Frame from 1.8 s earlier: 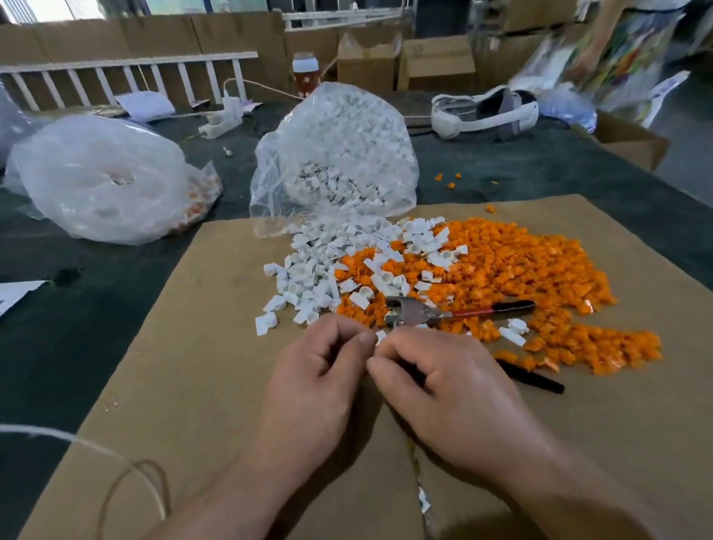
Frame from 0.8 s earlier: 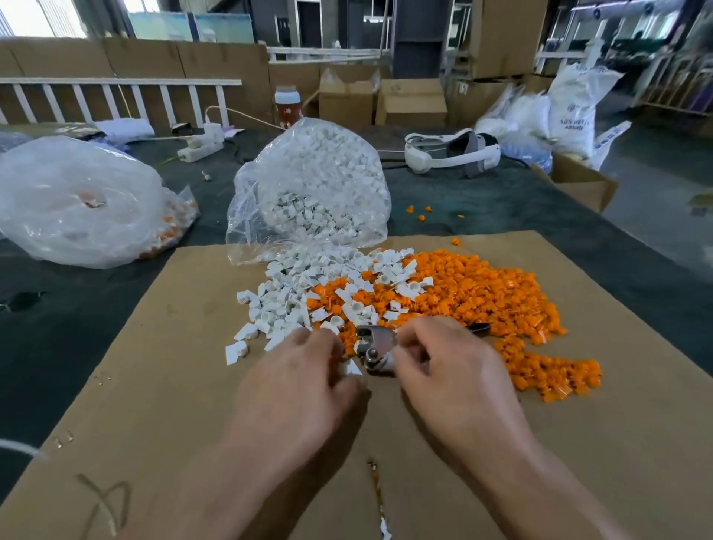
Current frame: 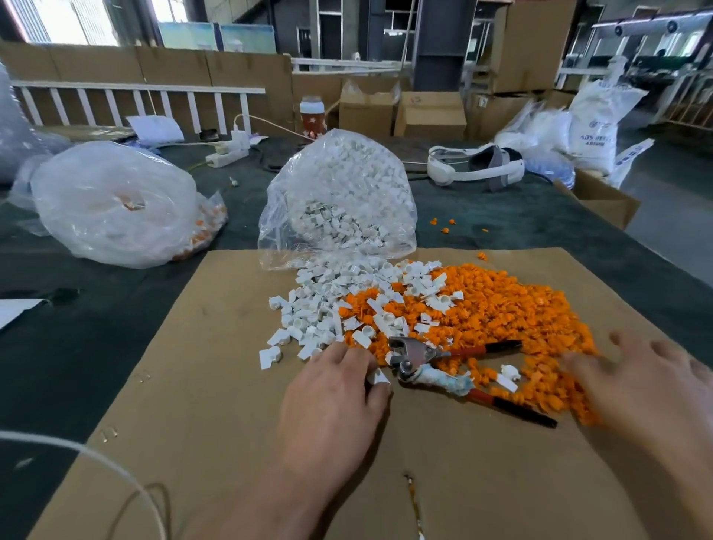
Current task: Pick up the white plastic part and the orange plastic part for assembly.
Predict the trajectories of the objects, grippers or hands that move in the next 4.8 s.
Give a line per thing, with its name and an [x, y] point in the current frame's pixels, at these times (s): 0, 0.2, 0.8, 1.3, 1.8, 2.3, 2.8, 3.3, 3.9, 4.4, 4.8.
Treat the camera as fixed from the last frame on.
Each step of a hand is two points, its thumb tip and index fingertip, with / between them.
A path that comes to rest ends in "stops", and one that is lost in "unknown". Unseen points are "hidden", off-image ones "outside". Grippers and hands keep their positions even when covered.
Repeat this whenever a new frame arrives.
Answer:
white plastic part: [379, 377] [379, 377] [380, 369] [383, 355] [384, 344] [365, 332] [375, 342] [383, 346] [388, 345] stops
orange plastic part: hidden hidden hidden hidden [440, 326] [436, 328] [431, 330] [440, 326] [415, 339] [403, 350] [399, 359]
pile of orange plastic parts: [513, 323] [513, 321] [509, 318] [511, 307] stops
left hand: [389, 369]/[380, 359] [391, 369]/[381, 361] [389, 361]/[375, 365] [389, 358]/[392, 345] [405, 361]/[399, 340] [396, 351]/[387, 342] [379, 347]/[394, 327] [384, 354]/[394, 328] [406, 355]/[397, 337] [403, 364]/[394, 352] [395, 369]/[392, 356]
right hand: [566, 345]/[609, 339] [549, 362]/[583, 364] [505, 358]/[534, 346] [480, 325]/[471, 334] [441, 336]/[428, 310] [434, 324]/[412, 321] [427, 331]/[413, 314] [449, 325]/[412, 318] [422, 342]/[408, 325] [409, 350]/[400, 351] [404, 356]/[395, 358]

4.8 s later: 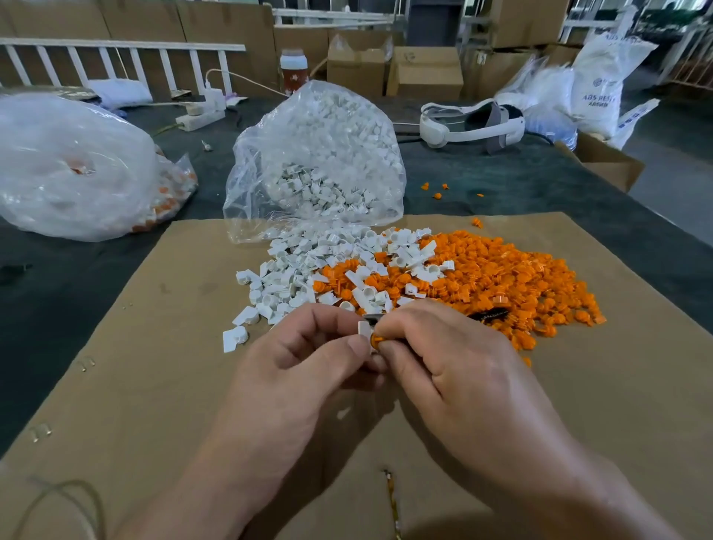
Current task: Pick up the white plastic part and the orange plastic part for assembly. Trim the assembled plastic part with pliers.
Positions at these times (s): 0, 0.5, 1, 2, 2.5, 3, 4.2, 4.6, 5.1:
pliers with red and black handles: [486, 315] [486, 315] [486, 315] [411, 331] [407, 302] [392, 330] [391, 338] [387, 337] [408, 324]
white plastic part: [364, 331] [356, 340] [354, 346] [313, 316] [302, 299] [309, 301] [318, 307] [316, 304] [339, 337]
orange plastic part: [375, 342] hidden hidden [328, 322] [316, 303] [324, 306] [333, 314] [331, 313] [353, 344]
left hand: [369, 354]/[368, 337] [373, 363]/[364, 343] [360, 353]/[362, 341] [332, 339]/[325, 328] [326, 326]/[320, 314] [330, 331]/[326, 317] [325, 328]/[331, 320] [326, 324]/[329, 319] [344, 350]/[347, 352]
right hand: [381, 338]/[371, 341] [371, 352]/[365, 357] [366, 363]/[352, 355] [426, 353]/[414, 311] [427, 336]/[413, 306] [417, 358]/[400, 330] [395, 362]/[395, 340] [394, 361]/[415, 366] [404, 349]/[425, 304]

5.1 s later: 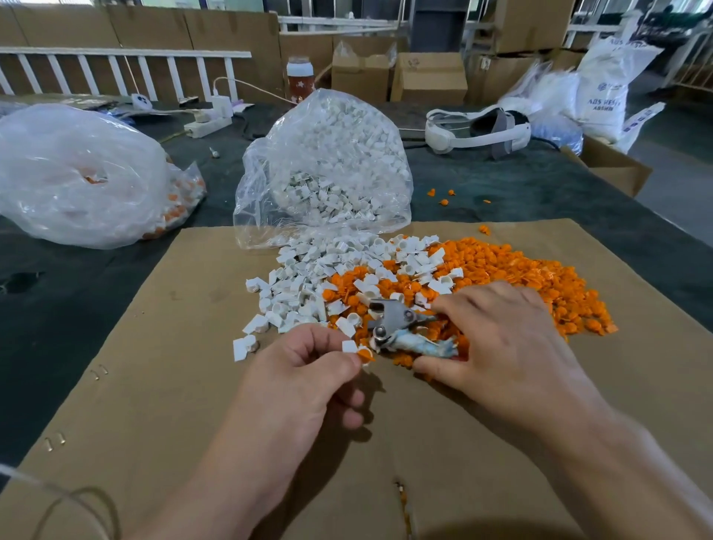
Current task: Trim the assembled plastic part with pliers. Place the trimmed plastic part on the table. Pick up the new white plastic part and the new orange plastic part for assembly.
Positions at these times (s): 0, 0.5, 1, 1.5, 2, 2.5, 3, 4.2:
pliers with red and black handles: [420, 335] [438, 325] stops
white plastic part: [351, 347] [379, 347] [390, 360] [403, 377] [236, 282] [153, 281] stops
orange plastic part: [364, 355] [388, 351] [339, 324] [293, 299] [248, 275] [146, 273] stops
left hand: [355, 361]/[359, 363] [365, 338]/[380, 349] [384, 359]/[386, 372] [400, 373]/[399, 369] [240, 282]/[248, 288] [236, 304]/[222, 301] [347, 364]/[334, 367] [361, 375]/[379, 345]
right hand: [414, 360]/[435, 313] [393, 350]/[400, 369] [394, 354]/[408, 392] [397, 375]/[418, 399] [378, 367]/[403, 392] [374, 381]/[376, 366] [345, 401]/[358, 352] [359, 367]/[364, 348]

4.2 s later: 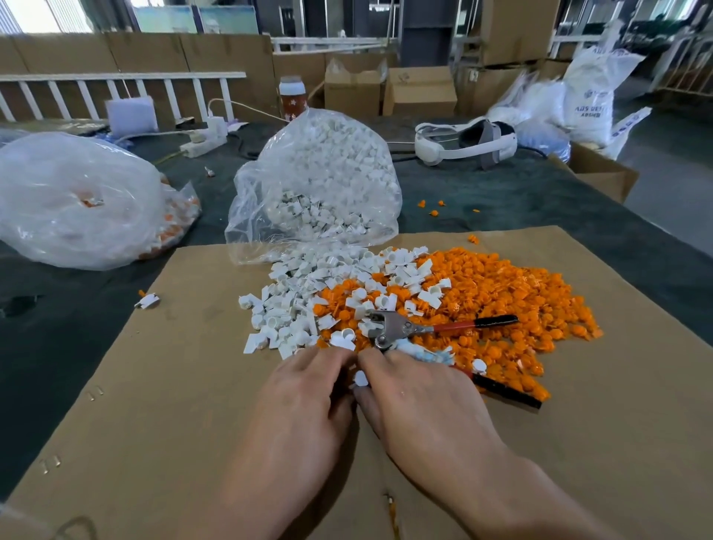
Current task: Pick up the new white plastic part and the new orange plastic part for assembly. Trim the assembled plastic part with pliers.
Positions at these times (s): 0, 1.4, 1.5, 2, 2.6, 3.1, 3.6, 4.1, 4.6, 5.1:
pliers with red and black handles: [423, 341] [423, 341] [423, 341] [423, 341] [423, 341] [423, 341] [423, 341] [415, 345] [421, 350] [434, 320]
white plastic part: [361, 379] [314, 360] [321, 362] [343, 347] [343, 347] [348, 356] [345, 353] [323, 341] [315, 340] [300, 329]
orange plastic part: hidden [366, 378] [369, 366] [374, 349] [358, 353] [359, 360] [357, 357] [336, 345] [328, 342] [316, 334]
left hand: [351, 387]/[367, 357] [320, 362]/[326, 350] [326, 363]/[326, 347] [352, 366]/[336, 331] [353, 362]/[349, 360] [356, 366]/[355, 356] [362, 361]/[348, 362] [336, 358]/[331, 361] [327, 356]/[325, 359] [322, 357]/[316, 343]
right hand: [347, 380]/[354, 361] [358, 375]/[360, 370] [361, 367]/[357, 362] [378, 344]/[352, 345] [369, 357]/[356, 360] [370, 378]/[361, 377] [360, 362]/[344, 357] [420, 372]/[426, 298] [423, 380]/[421, 304] [425, 341]/[424, 322]

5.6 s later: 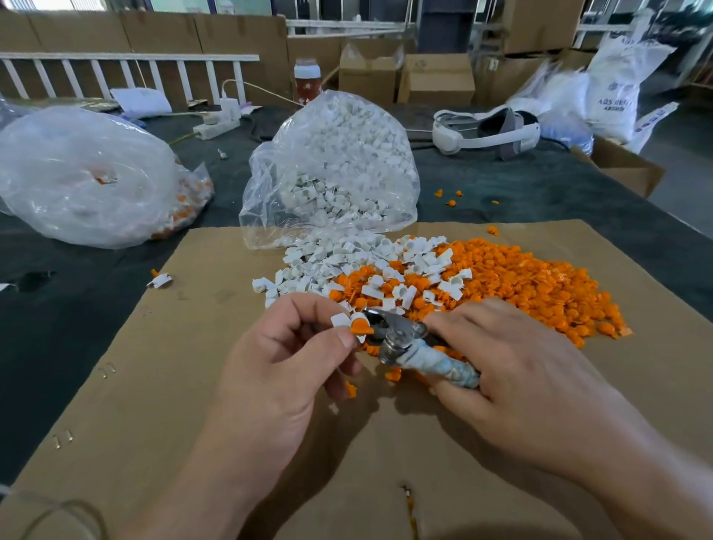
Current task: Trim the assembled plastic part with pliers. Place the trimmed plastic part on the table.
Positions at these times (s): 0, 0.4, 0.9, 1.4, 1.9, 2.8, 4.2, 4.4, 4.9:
white plastic part: [343, 321] [341, 322] [341, 325] [349, 327] [347, 332] [340, 337] [397, 364] [274, 329] [138, 291]
orange plastic part: [361, 326] [359, 326] [360, 331] [365, 335] [363, 341] [354, 345] hidden hidden [136, 283]
left hand: [353, 340]/[354, 335] [350, 338]/[354, 332] [365, 335]/[356, 336] [353, 344]/[360, 337] [359, 347]/[362, 336] [345, 347]/[349, 352] [388, 366]/[399, 352] [303, 293]/[311, 315] [204, 293]/[216, 298]
right hand: [433, 382]/[422, 337] [428, 375]/[419, 334] [436, 378]/[424, 324] [430, 381]/[419, 325] [425, 381]/[450, 383] [407, 370]/[437, 331] [401, 349]/[410, 392] [367, 373]/[384, 398] [337, 416]/[323, 361]

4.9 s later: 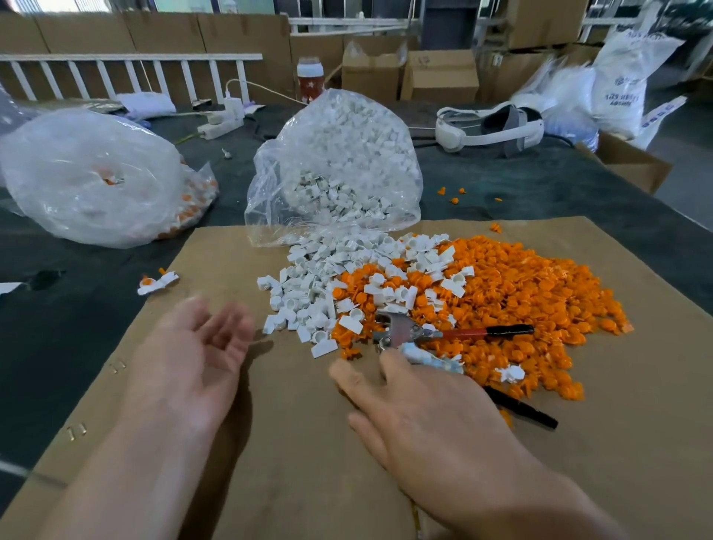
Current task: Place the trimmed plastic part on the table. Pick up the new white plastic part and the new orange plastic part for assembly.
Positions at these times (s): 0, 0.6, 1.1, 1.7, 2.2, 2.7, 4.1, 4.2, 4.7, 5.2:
white plastic part: [148, 288] [89, 311] stops
orange plastic part: [146, 281] [99, 307] stops
white plastic part: hidden [347, 357] [369, 338] [370, 335] [378, 361] [370, 367] [381, 362] [383, 360] [369, 340] [335, 324]
orange plastic part: hidden [365, 360] [410, 335] [411, 329] [381, 345] [379, 355] [397, 375] [398, 373] [385, 347] [348, 329]
left hand: [211, 291]/[223, 295] [345, 348]/[337, 343] [365, 342]/[365, 341] [367, 343]/[366, 326] [372, 344]/[372, 321] [391, 368]/[378, 332] [397, 383]/[392, 365] [394, 377]/[394, 361] [389, 369]/[379, 354] [349, 350]/[348, 331]
right hand: [341, 410]/[327, 357] [376, 390]/[370, 385] [404, 336]/[379, 317] [413, 320]/[390, 322] [387, 339]/[375, 341] [381, 360]/[369, 361] [390, 369]/[385, 357] [389, 365]/[390, 357] [408, 334]/[401, 318] [428, 378]/[426, 303]

